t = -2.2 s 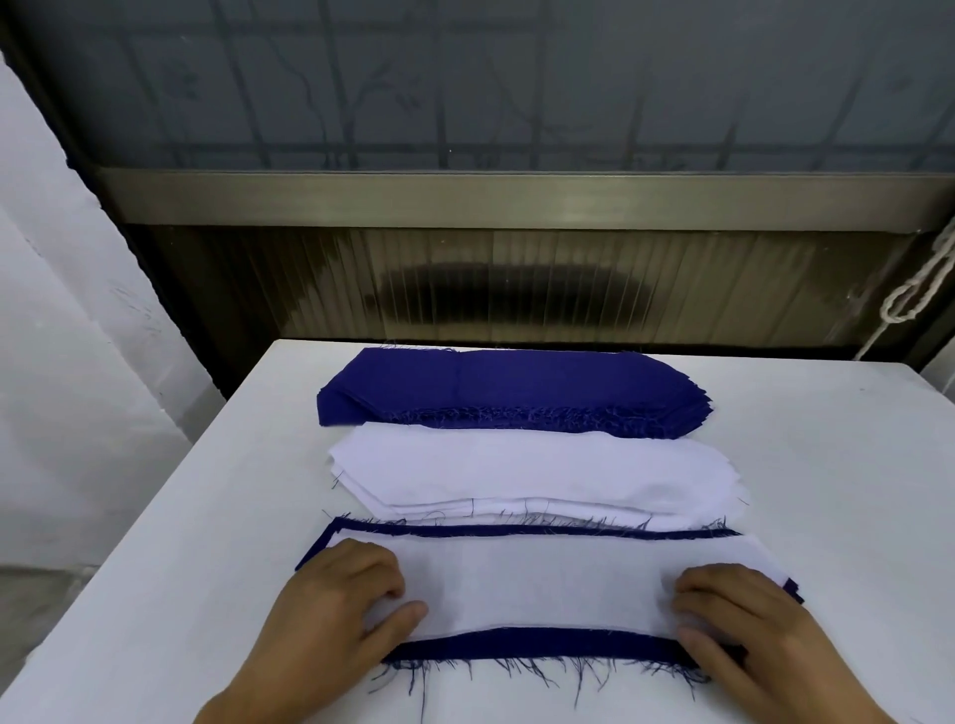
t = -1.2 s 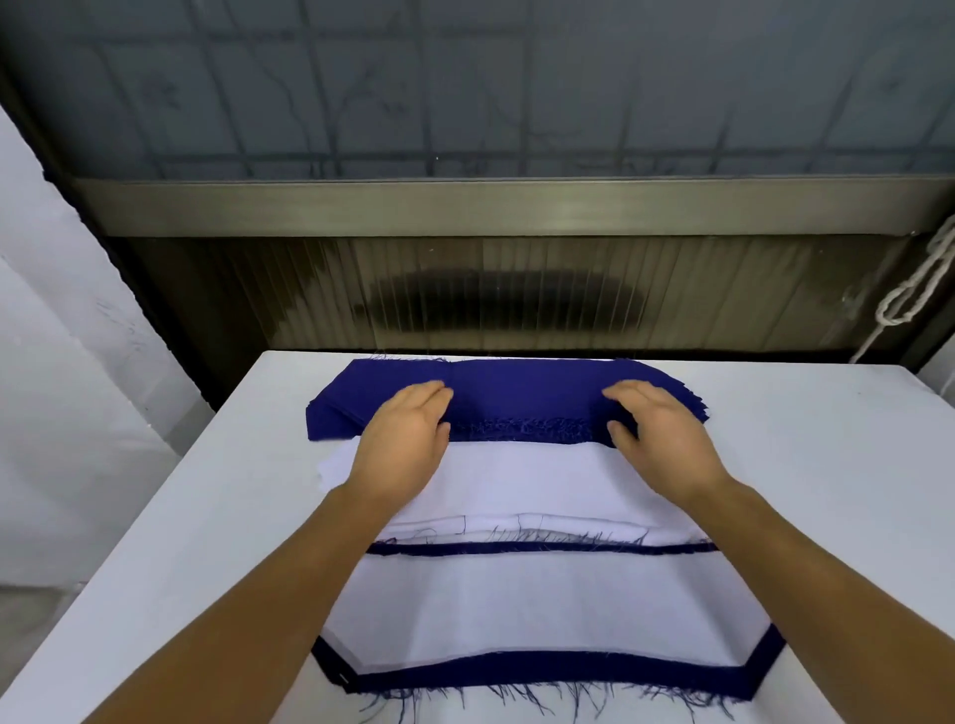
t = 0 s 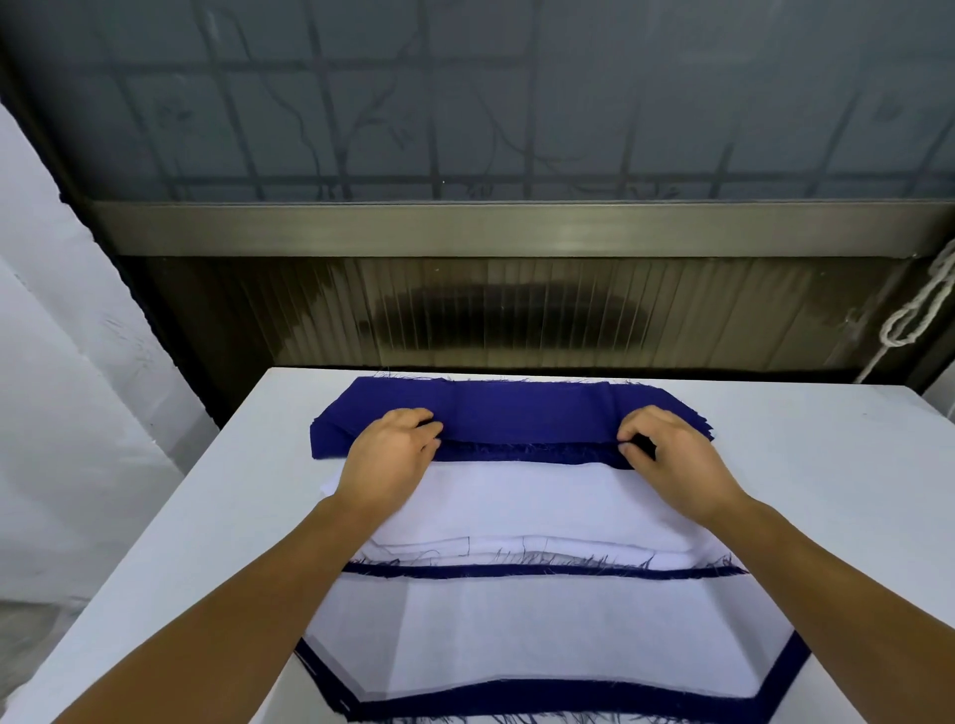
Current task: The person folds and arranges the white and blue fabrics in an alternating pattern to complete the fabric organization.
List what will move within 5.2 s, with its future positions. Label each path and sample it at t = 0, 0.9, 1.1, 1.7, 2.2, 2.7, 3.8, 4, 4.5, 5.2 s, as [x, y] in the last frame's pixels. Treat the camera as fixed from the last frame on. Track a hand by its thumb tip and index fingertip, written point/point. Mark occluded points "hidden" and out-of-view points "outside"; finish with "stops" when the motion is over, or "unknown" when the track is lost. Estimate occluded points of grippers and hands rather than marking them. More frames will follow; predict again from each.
blue fabric piece: [510, 411] [546, 646] [538, 580] [534, 624] [536, 633] [539, 645] stops
left hand: [433, 437]/[438, 419] [387, 565]/[397, 567] [386, 534]/[398, 539] [389, 643]/[390, 645] [385, 650]/[388, 660] [462, 639]/[446, 647] [448, 433]/[461, 408] [437, 432]/[452, 431] [458, 444]/[456, 420] [419, 422]/[430, 416]
right hand: [628, 447]/[621, 446] [692, 585]/[680, 596] [691, 539]/[686, 553] [711, 643]/[695, 641] [714, 665]/[701, 670] [625, 634]/[635, 639] [630, 438]/[613, 426] [626, 428]/[617, 432] [617, 435]/[619, 435] [642, 439]/[621, 425]

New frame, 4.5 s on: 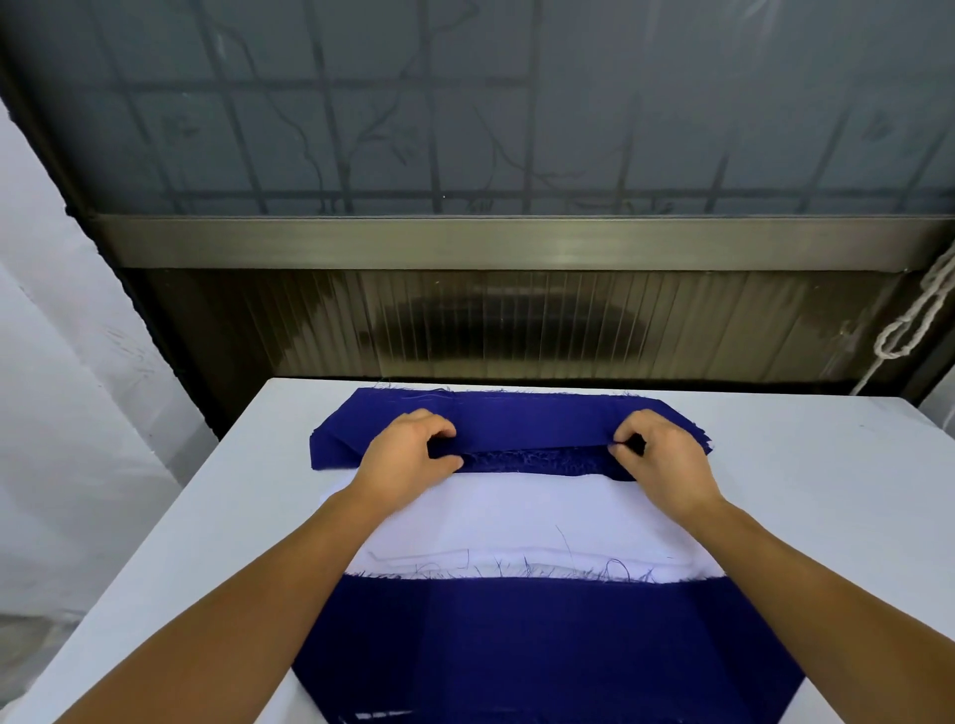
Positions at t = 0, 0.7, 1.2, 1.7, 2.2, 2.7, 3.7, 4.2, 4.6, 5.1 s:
blue fabric piece: [510, 421] [515, 421] [539, 679] [528, 649] [538, 662] [534, 664] [535, 702] stops
left hand: [457, 456]/[456, 432] [418, 434]/[429, 428] [375, 605]/[373, 607] [370, 638]/[365, 642] outside/[378, 665] [308, 662]/[355, 644] [407, 599]/[412, 581] [461, 566]/[464, 526] [445, 559]/[459, 549] [436, 541]/[448, 539]
right hand: [616, 446]/[617, 447] [641, 451]/[620, 437] [714, 642]/[704, 646] [720, 627]/[699, 635] [764, 667]/[723, 656] [732, 643]/[701, 659] [693, 604]/[692, 593] [623, 565]/[611, 530] [636, 560]/[626, 548] [648, 546]/[633, 541]

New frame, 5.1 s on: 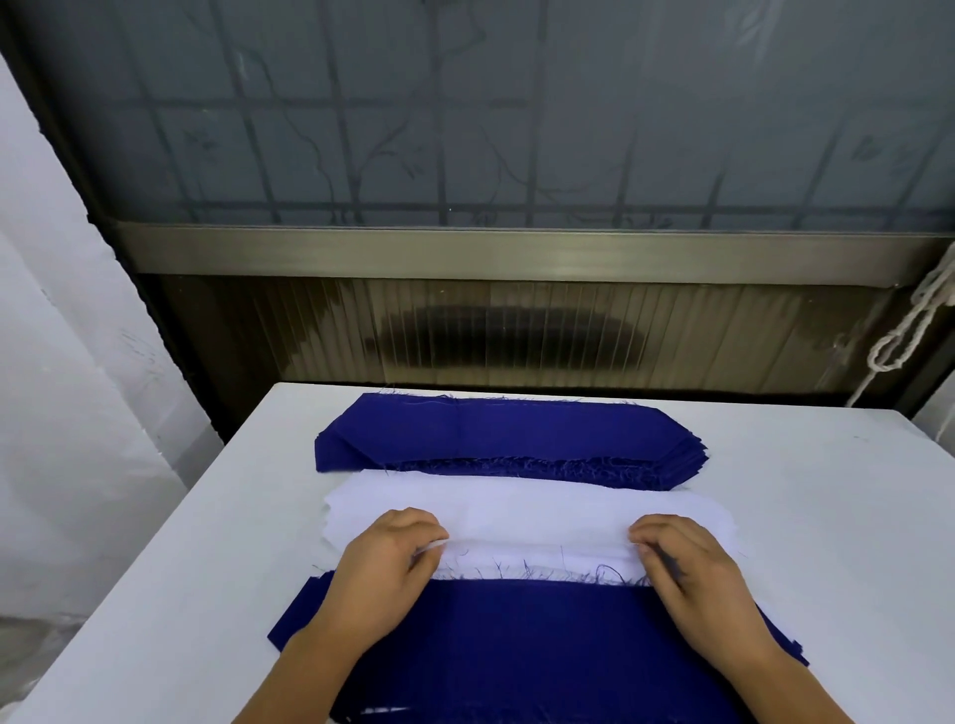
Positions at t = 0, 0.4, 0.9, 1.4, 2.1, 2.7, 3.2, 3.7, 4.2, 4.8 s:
white fabric piece: [531, 514] [532, 540] [542, 589] [540, 643] [538, 649] stops
white fabric piece: hidden hidden [532, 519] [532, 519] [532, 519] [532, 519] [533, 520] [533, 521] [531, 518] [543, 585]
left hand: [437, 542]/[449, 541] [403, 542]/[420, 542] [394, 555]/[402, 561] [399, 658]/[402, 675] [404, 612]/[377, 633] [475, 540]/[472, 503] [468, 550]/[471, 531] [452, 557]/[465, 533] [439, 558]/[452, 532] [408, 582]/[427, 573]
right hand: [645, 551]/[630, 545] [669, 551]/[658, 554] [699, 574]/[695, 584] [712, 649]/[682, 659] [678, 585]/[688, 604] [608, 571]/[608, 536] [624, 561]/[622, 553] [633, 565]/[625, 553] [632, 550]/[622, 549] [679, 573]/[674, 579]

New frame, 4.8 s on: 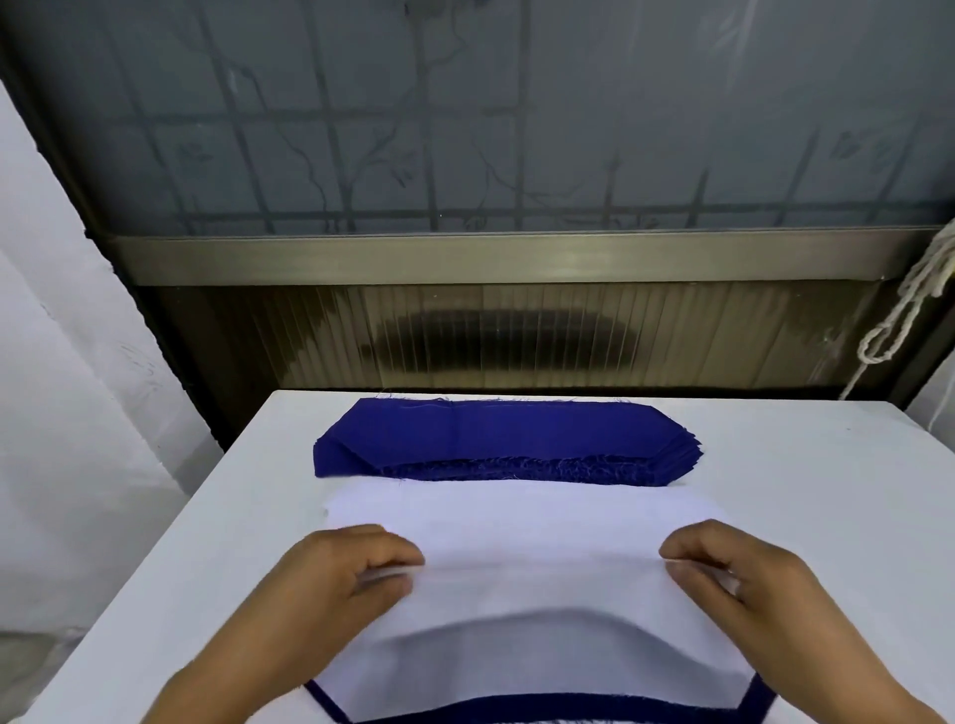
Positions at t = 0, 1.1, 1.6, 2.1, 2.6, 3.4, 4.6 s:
white fabric piece: [537, 579] [537, 642] [538, 644] [538, 636] [538, 636] [538, 636] hidden
blue fabric piece: [506, 430] [506, 430] [506, 430] [506, 430] [506, 428] [506, 424] [530, 636]
left hand: [406, 580]/[423, 570] [394, 675]/[392, 696] [430, 644]/[425, 645] [408, 552]/[409, 559] [444, 475]/[455, 453] [429, 443]/[439, 437] [396, 667]/[402, 684]
right hand: [671, 565]/[665, 570] [686, 665]/[673, 703] [676, 655]/[669, 643] [673, 563]/[668, 555] [618, 452]/[604, 433] [624, 451]/[612, 452] [712, 648]/[694, 661]

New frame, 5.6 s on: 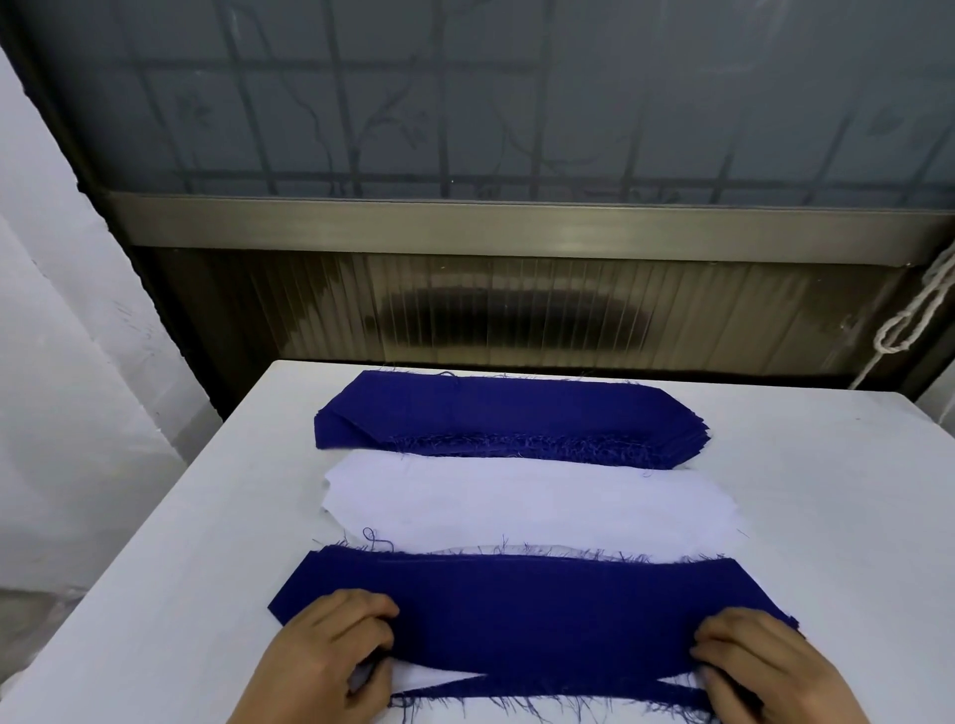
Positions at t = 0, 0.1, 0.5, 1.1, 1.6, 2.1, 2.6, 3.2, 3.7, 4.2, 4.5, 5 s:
blue fabric piece: [510, 408] [510, 408] [510, 408] [510, 408] [510, 408] [512, 402] [517, 391] [541, 621] [544, 560] [537, 624] [539, 631] [536, 622]
left hand: [390, 665]/[388, 665] [410, 673]/[388, 666] [432, 613]/[420, 615] [410, 488]/[410, 484] [451, 428]/[459, 401] [445, 439]/[449, 440] [451, 409]/[462, 401] [407, 544]/[411, 543] [366, 557]/[375, 552] [366, 695]/[384, 659] [382, 673]/[383, 652] [367, 656]/[346, 656]
right hand: [698, 642]/[692, 651] [690, 653]/[685, 655] [640, 634]/[636, 619] [674, 508]/[664, 498] [615, 432]/[603, 410] [616, 431]/[610, 433] [619, 410]/[612, 412] [690, 603]/[684, 606] [723, 566]/[705, 571] [709, 646]/[689, 659] [670, 656]/[673, 650] [679, 634]/[677, 618]

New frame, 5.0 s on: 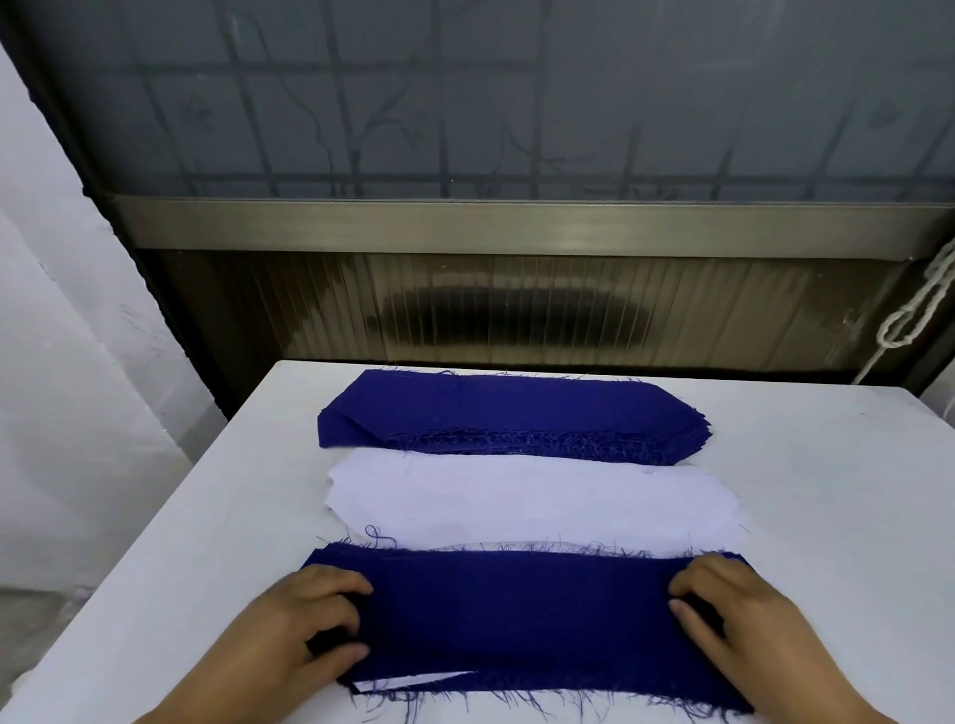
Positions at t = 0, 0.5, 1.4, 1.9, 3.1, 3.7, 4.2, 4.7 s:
white fabric piece: [534, 500] [534, 500] [536, 494] [538, 550] [539, 612] stops
left hand: [371, 651]/[350, 651] [452, 554]/[447, 546] [428, 531]/[443, 514] [383, 529]/[402, 522] [377, 626]/[394, 635] [365, 566]/[333, 606] [465, 532]/[472, 501] [455, 539]/[466, 526]
right hand: [681, 628]/[678, 613] [663, 560]/[656, 538] [656, 530]/[640, 526] [691, 550]/[678, 556] [705, 644]/[684, 651] [734, 578]/[736, 601] [636, 543]/[624, 517] [651, 549]/[643, 536]

